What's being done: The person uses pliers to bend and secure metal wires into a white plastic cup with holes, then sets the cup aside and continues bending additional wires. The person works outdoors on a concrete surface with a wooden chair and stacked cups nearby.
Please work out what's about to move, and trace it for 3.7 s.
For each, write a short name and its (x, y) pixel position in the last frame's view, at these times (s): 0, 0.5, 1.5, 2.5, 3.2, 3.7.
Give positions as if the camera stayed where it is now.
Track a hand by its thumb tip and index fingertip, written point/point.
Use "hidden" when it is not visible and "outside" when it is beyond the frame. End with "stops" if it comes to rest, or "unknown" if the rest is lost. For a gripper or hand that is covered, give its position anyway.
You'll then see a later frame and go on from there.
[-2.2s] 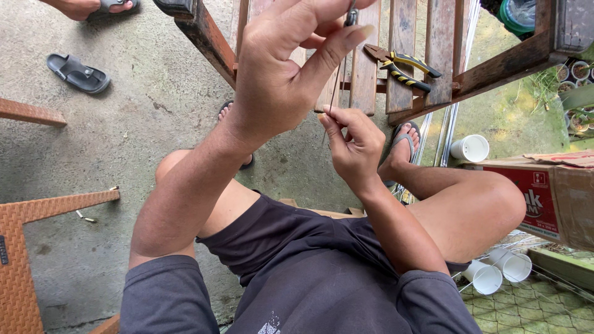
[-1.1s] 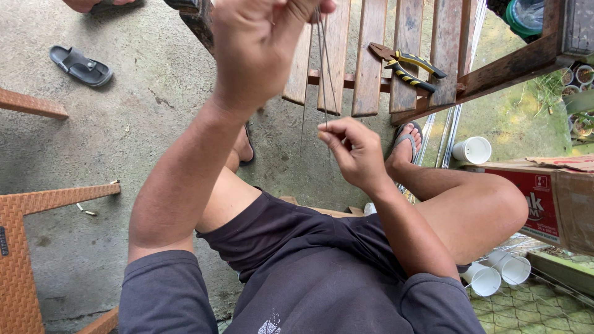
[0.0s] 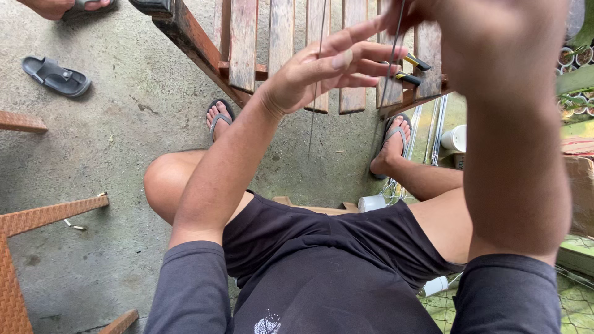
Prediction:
bunch of thin metal wires: (396, 37) (363, 76) (330, 53) (339, 87) (346, 33) outside
left hand: (344, 69)/(379, 21) (336, 85)/(381, 66) (307, 116)/(311, 112) (302, 150)/(305, 139) (306, 96)/(309, 79) (314, 39)/(319, 20)
right hand: outside outside (324, 5)/(317, 6) (342, 71)/(333, 61) (351, 3)/outside outside

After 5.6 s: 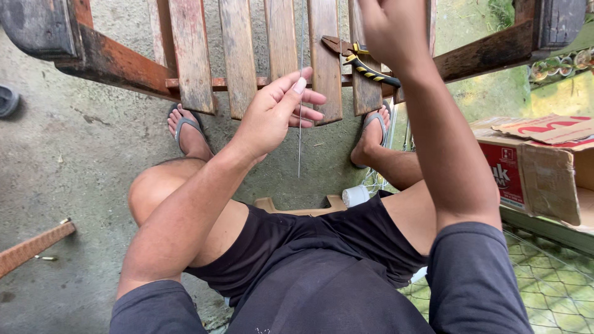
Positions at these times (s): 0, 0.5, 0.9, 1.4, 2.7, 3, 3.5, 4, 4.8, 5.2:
yellow and black pliers: (356, 57) (355, 53) (408, 33) (386, 122) (357, 185) stops
bunch of thin metal wires: (302, 51) (298, 53) (296, 32) (300, 90) (322, 118) (321, 113) stops
left hand: (300, 83)/(311, 69) (296, 118)/(306, 105) (296, 118)/(307, 107) (297, 139)/(309, 134) (321, 168)/(328, 173) stops
right hand: (363, 15)/outside (363, 72)/(374, 38) (409, 48)/(416, 30) (387, 146)/(382, 144) (380, 197)/(370, 189) (380, 196)/(368, 186) (379, 197)/(370, 188) (379, 196)/(373, 184) stops

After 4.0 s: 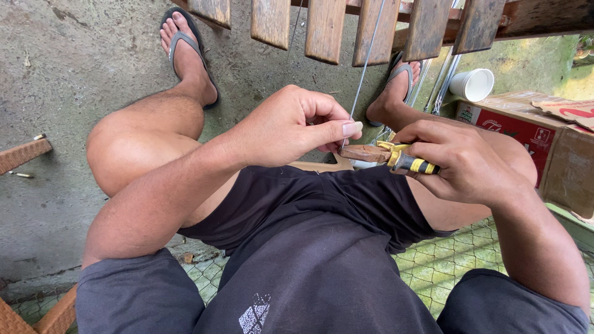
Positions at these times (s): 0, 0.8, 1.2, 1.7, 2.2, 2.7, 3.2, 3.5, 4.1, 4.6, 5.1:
yellow and black pliers: (392, 156) (391, 155) (390, 155) (388, 150) (383, 135) (381, 145) (388, 149) (396, 144) (394, 140) (374, 160) (375, 166)
bunch of thin metal wires: (367, 54) (367, 52) (368, 52) (368, 33) outside (361, 24) (362, 41) (360, 46) (357, 40) (352, 40) (348, 63)
right hand: (406, 171)/(403, 156) (407, 170)/(404, 155) (407, 169)/(405, 156) (406, 165)/(406, 147) (396, 149)/(384, 122) (404, 152)/(388, 125) (402, 147)/(405, 125) (410, 125)/(419, 108) (401, 158)/(400, 137) (391, 171)/(397, 195) (392, 170)/(412, 190)

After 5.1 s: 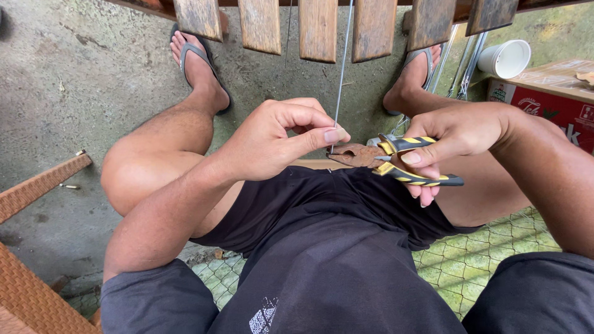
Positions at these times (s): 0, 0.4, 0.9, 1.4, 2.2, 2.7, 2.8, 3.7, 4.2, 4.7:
yellow and black pliers: (386, 159) (387, 157) (391, 148) (391, 141) outside outside outside stops
bunch of thin metal wires: (345, 51) (346, 51) (346, 42) (348, 34) outside outside outside outside outside outside
left hand: (334, 136)/(343, 138) (335, 138)/(340, 143) (340, 128)/(341, 133) (341, 124)/(343, 128) (327, 105)/(336, 103) (329, 103)/(338, 103) (333, 100)/(342, 100) (351, 100)/(360, 101) (339, 101)/(343, 108) (341, 94)/(351, 98)
right hand: (406, 161)/(432, 181) (406, 175)/(423, 185) (400, 183)/(422, 161) (403, 161)/(416, 145) outside outside outside (396, 46)/(382, 49) (311, 78)/(299, 72) (285, 24)/(273, 32)

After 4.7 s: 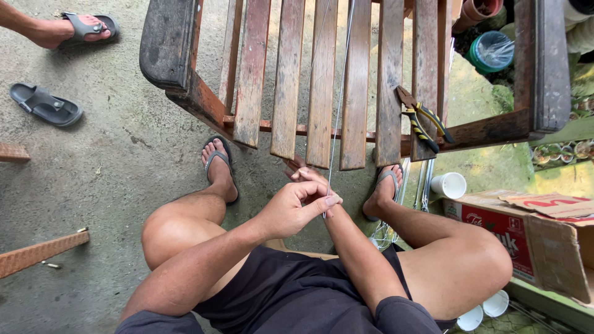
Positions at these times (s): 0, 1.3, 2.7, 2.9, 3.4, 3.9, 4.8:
yellow and black pliers: (418, 115) (418, 115) (418, 115) (418, 115) (418, 115) (411, 115) (439, 173)
bunch of thin metal wires: (342, 83) (381, 55) (361, 105) (353, 113) (345, 124) (350, 99) (348, 126)
left hand: (332, 200)/(338, 203) (321, 160)/(333, 161) (310, 158)/(317, 153) (319, 177)/(335, 177) (333, 193)/(342, 185) (334, 190)/(343, 185) (336, 196)/(344, 195)
right hand: (296, 155)/(287, 159) (388, 162)/(370, 164) (350, 162)/(337, 157) (342, 167)/(331, 158) (389, 168)/(372, 158) (403, 133)/(430, 107) (430, 190)/(423, 190)

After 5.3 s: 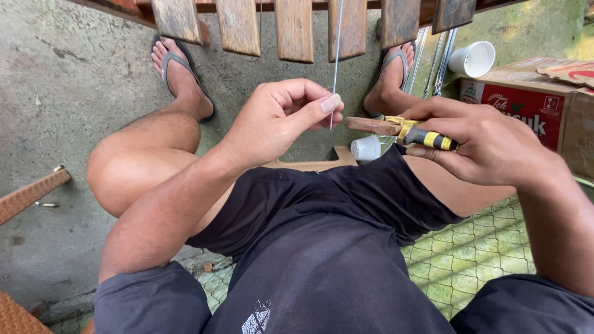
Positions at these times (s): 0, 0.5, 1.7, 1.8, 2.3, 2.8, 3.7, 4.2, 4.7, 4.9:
yellow and black pliers: (403, 131) (396, 134) (396, 135) (396, 135) (394, 133) (392, 130) (389, 124) (386, 114) (393, 133) (380, 149)
bunch of thin metal wires: (338, 42) (346, 44) (349, 45) (349, 45) (349, 39) (345, 38) (346, 32) (336, 33) (330, 45) (328, 49)
left hand: (328, 102)/(337, 108) (335, 114)/(343, 118) (339, 113)/(345, 122) (339, 113)/(345, 121) (338, 111)/(344, 117) (335, 110)/(341, 114) (340, 106)/(335, 113) (334, 100)/(331, 110) (326, 109)/(331, 115) (323, 113)/(329, 117)
right hand: (415, 154)/(408, 136) (421, 156)/(404, 139) (420, 154)/(407, 141) (419, 153)/(408, 140) (419, 148)/(410, 132) (419, 144)/(399, 111) (410, 113)/(419, 89) (402, 105)/(423, 99) (399, 159)/(392, 162) (400, 161)/(403, 182)

